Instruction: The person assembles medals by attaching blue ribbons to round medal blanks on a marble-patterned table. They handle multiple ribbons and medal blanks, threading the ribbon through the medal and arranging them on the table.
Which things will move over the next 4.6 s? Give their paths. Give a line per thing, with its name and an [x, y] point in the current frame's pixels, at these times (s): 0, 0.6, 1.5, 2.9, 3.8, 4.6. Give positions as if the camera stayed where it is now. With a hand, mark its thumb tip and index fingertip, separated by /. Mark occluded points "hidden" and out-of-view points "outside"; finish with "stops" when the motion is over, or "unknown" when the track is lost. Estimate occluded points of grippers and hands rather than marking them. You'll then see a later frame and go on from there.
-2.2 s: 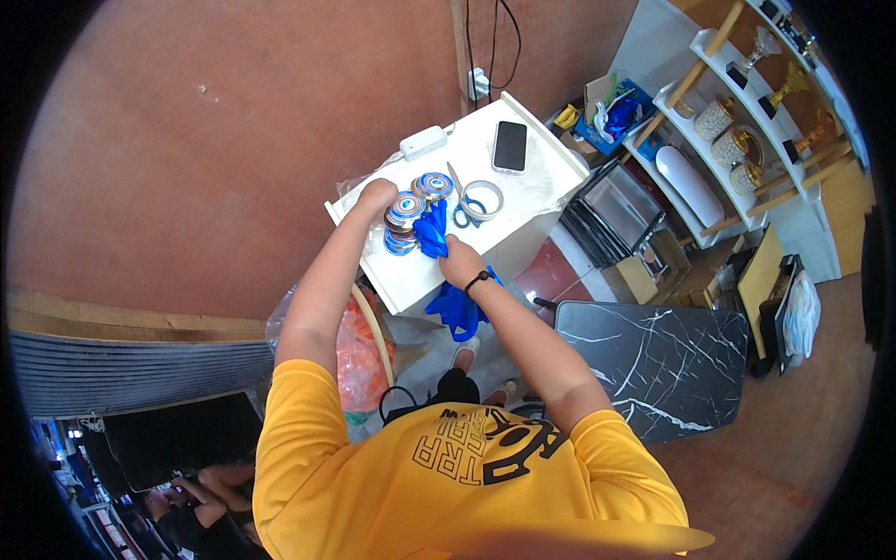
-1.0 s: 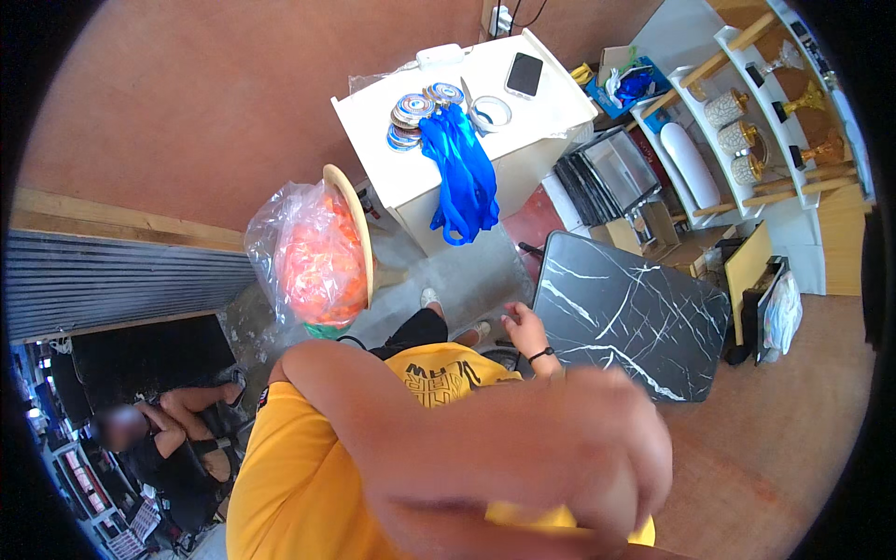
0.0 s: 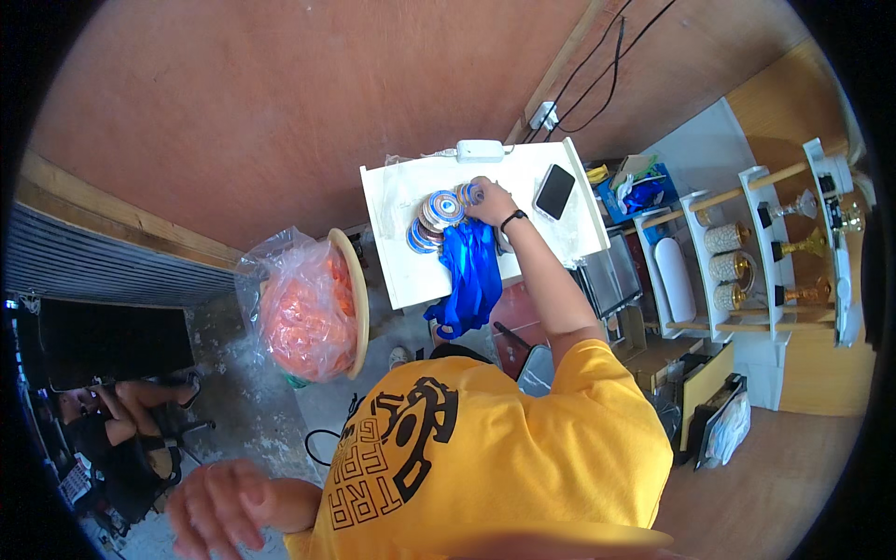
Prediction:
stack of gold medals with blue ribbons: [442, 210] [442, 210] [444, 205] [457, 192] [511, 233] [514, 239]
left hand: outside/[206, 554] [405, 210]/[409, 207] [407, 192]/[412, 214] [418, 220]/[415, 219] [431, 216]/[416, 215] [427, 227]/[423, 221]
right hand: [467, 211]/[474, 183] [471, 208]/[465, 186] [446, 229]/[439, 208] [448, 200]/[449, 183] [529, 219]/[503, 212] [531, 224]/[502, 221]

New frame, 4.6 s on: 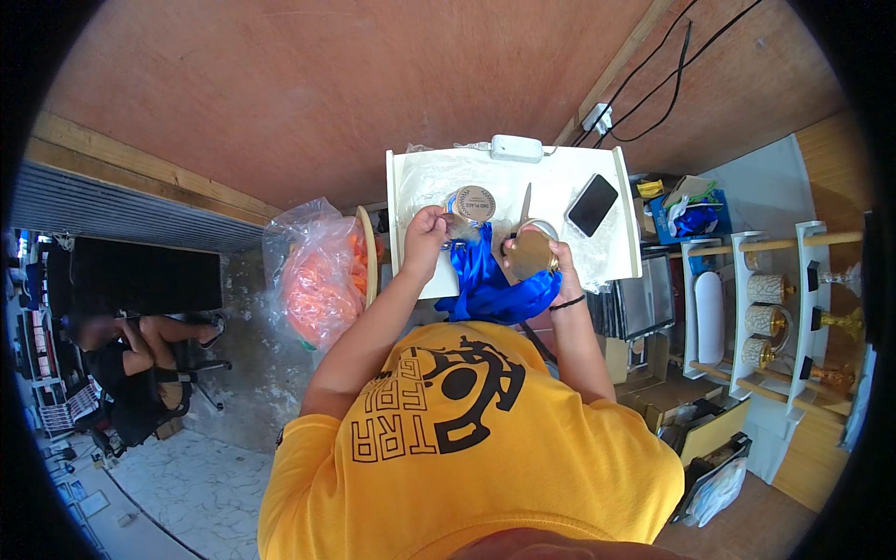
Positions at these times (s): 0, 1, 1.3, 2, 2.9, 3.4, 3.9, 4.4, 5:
stack of gold medals with blue ribbons: [531, 253] [530, 261] [532, 262] [540, 263] [544, 262] stops
silver medal with blue ribbon: [451, 227] [439, 233] [455, 217] [476, 218] [480, 221] [473, 206] stops
left hand: [447, 222]/[444, 215] [421, 195]/[462, 213] [453, 203]/[461, 200] [471, 200]/[480, 199] [476, 201]/[478, 201] [472, 194]/[470, 191] [465, 202]/[462, 186] [464, 201]/[458, 191] [453, 203]/[458, 188]
right hand: [552, 240]/[524, 231] [551, 247]/[520, 238] [555, 249]/[524, 239] [562, 248]/[534, 240] [566, 248]/[537, 243] [569, 250]/[538, 242] stops

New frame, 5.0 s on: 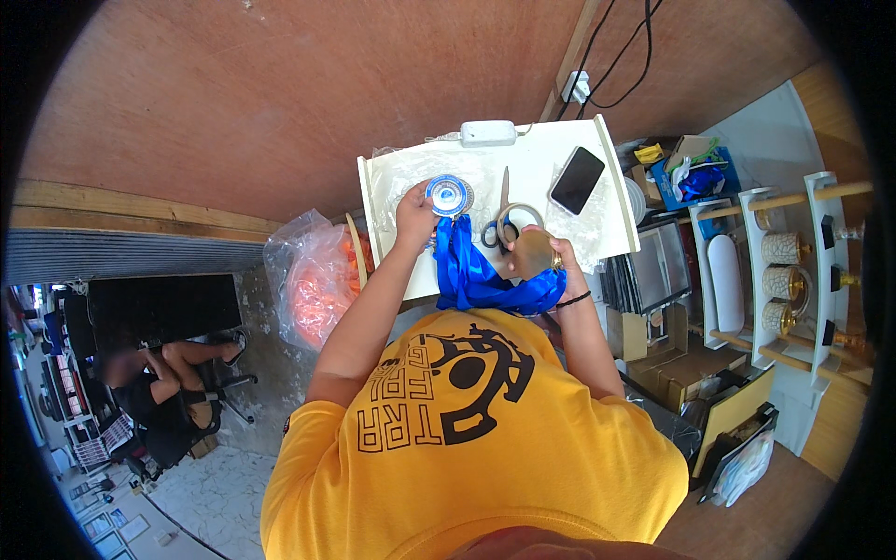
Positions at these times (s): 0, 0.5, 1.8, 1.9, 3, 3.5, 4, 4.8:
stack of gold medals with blue ribbons: [533, 252] [529, 255] [526, 351] [528, 356] [380, 461] [361, 444] [365, 424] [396, 422]
gold medal with blue ribbon: hidden hidden hidden hidden hidden hidden [370, 426] [410, 427]
left hand: [432, 198]/[436, 182] [434, 202]/[426, 178] [463, 396]/[489, 361] [463, 400]/[488, 369] [390, 408]/[425, 454] [370, 398]/[402, 427] [352, 389]/[400, 417] [378, 425]/[433, 401]
right hand: [553, 238]/[524, 231] [549, 241]/[521, 234] [547, 349]/[523, 324] [548, 359]/[528, 330] [392, 481]/[341, 461] [365, 473]/[344, 467] [414, 473]/[353, 462] [416, 433]/[416, 422]

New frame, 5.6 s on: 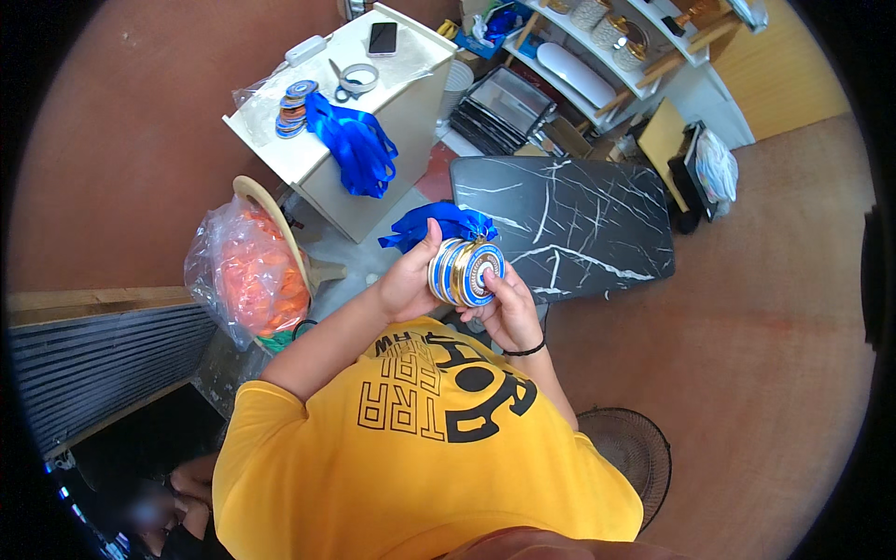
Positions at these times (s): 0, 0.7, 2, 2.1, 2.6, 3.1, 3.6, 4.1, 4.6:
stack of gold medals with blue ribbons: [459, 272] [483, 264] [452, 240] [458, 214] [436, 97] outside [465, 16] [520, 70] [561, 112]
gold medal with blue ribbon: [482, 274] [522, 287] [721, 231] [739, 222] [745, 204] [717, 232] [763, 214] [777, 256] [665, 203]
gold medal with blue ribbon: hidden [500, 278] [713, 235] [732, 222] [739, 205] [712, 231] [748, 215] [746, 270] [634, 207]
left hand: [429, 220]/[487, 244] [490, 277]/[489, 242] [436, 235]/[435, 216] [441, 208]/[443, 191] [420, 76]/[448, 62] outside [453, 7]/outside [503, 60]/[543, 73] [565, 111]/[587, 122]
right hand: [489, 268]/[474, 256] [533, 287]/[528, 264] [733, 231]/[720, 229] [750, 220]/[738, 216] [753, 205]/[747, 205] [727, 233]/[723, 230] [769, 214]/[761, 213] [781, 261]/[770, 244] [673, 204]/[666, 201]

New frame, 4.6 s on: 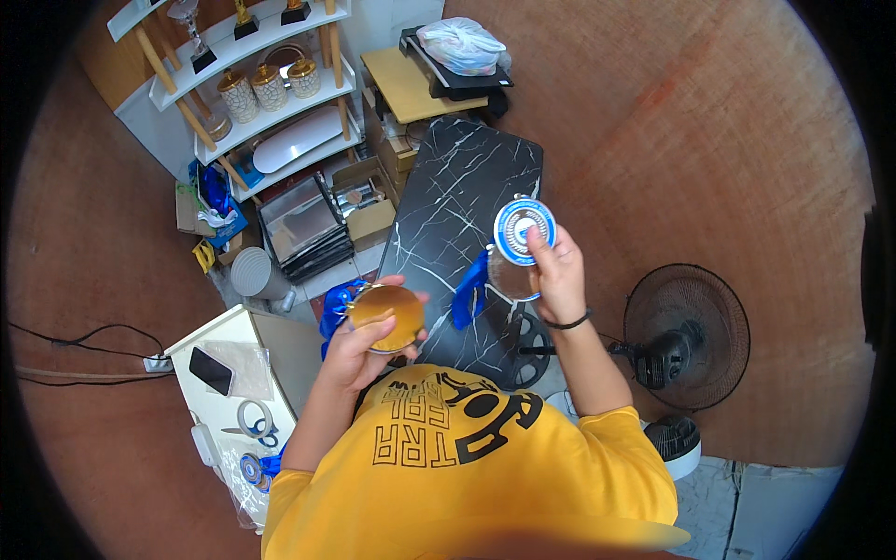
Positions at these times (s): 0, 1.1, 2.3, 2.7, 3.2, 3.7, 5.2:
stack of gold medals with blue ribbons: [386, 318] [400, 318] [388, 301] [370, 336] [383, 299] [395, 286] [380, 301]
gold medal with blue ribbon: [525, 231] [496, 253] [516, 188] [495, 149] [440, 197] [438, 189] [434, 190]
gold medal with blue ribbon: [514, 276] [422, 282] [419, 263] [392, 306] [394, 280] [401, 269] [385, 284]
left hand: [391, 323]/[400, 277] [403, 320]/[413, 279] [383, 305]/[409, 252] [370, 336]/[384, 299] [388, 297]/[387, 284] [396, 282]/[394, 274] [382, 299]/[380, 292]
right hand: [532, 227]/[522, 223] [522, 245]/[505, 254] [534, 197]/[542, 179] [502, 158]/[514, 144] [443, 200]/[445, 194] [442, 192]/[445, 184] [433, 194]/[448, 189]

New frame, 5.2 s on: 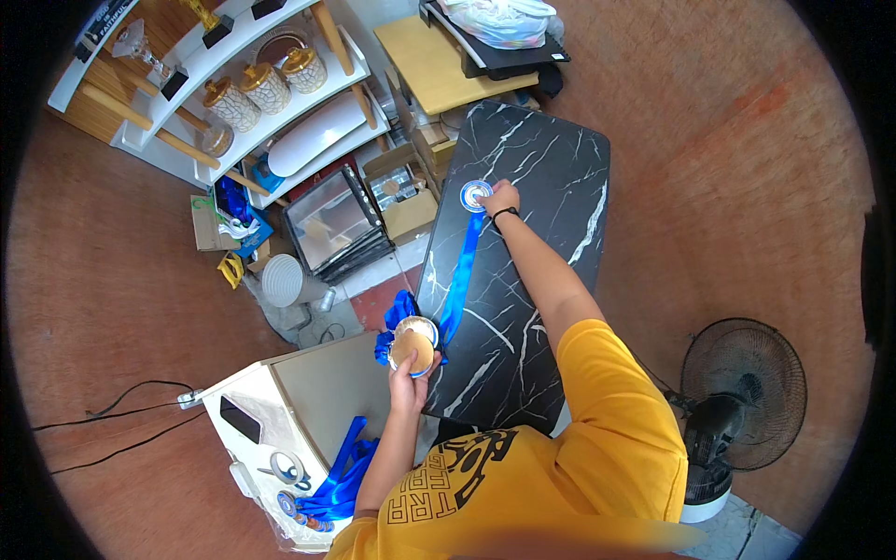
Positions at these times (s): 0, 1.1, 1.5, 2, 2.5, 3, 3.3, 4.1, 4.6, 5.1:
stack of gold medals with blue ribbons: [412, 351] [406, 365] [413, 391] [411, 404] [431, 378] [427, 380] [397, 402] [254, 486] [264, 488] [267, 494]
gold medal with blue ribbon: [476, 196] [447, 347] [453, 374] [443, 394] [452, 373] [452, 368] [445, 370] stops
gold medal with blue ribbon: [417, 330] [411, 331] [417, 356] [410, 379] [428, 358] [425, 360] [394, 380] [234, 454] [244, 458] [246, 465]
left hand: [413, 351]/[412, 337] [409, 366]/[403, 330] [419, 392]/[410, 356] [417, 407]/[409, 381] [437, 380]/[428, 361] [432, 381]/[424, 362] [400, 401]/[391, 383] [250, 490]/[225, 458] [258, 493]/[234, 464] [262, 497]/[238, 469]
right hand: [475, 200]/[494, 193] [452, 338]/[438, 328] [475, 283]/[463, 270] [499, 172]/[491, 168] [489, 184]/[485, 182] [486, 186]/[491, 178] [474, 250]/[476, 225] [476, 294]/[464, 281] [472, 258]/[466, 257] [503, 206]/[495, 201]

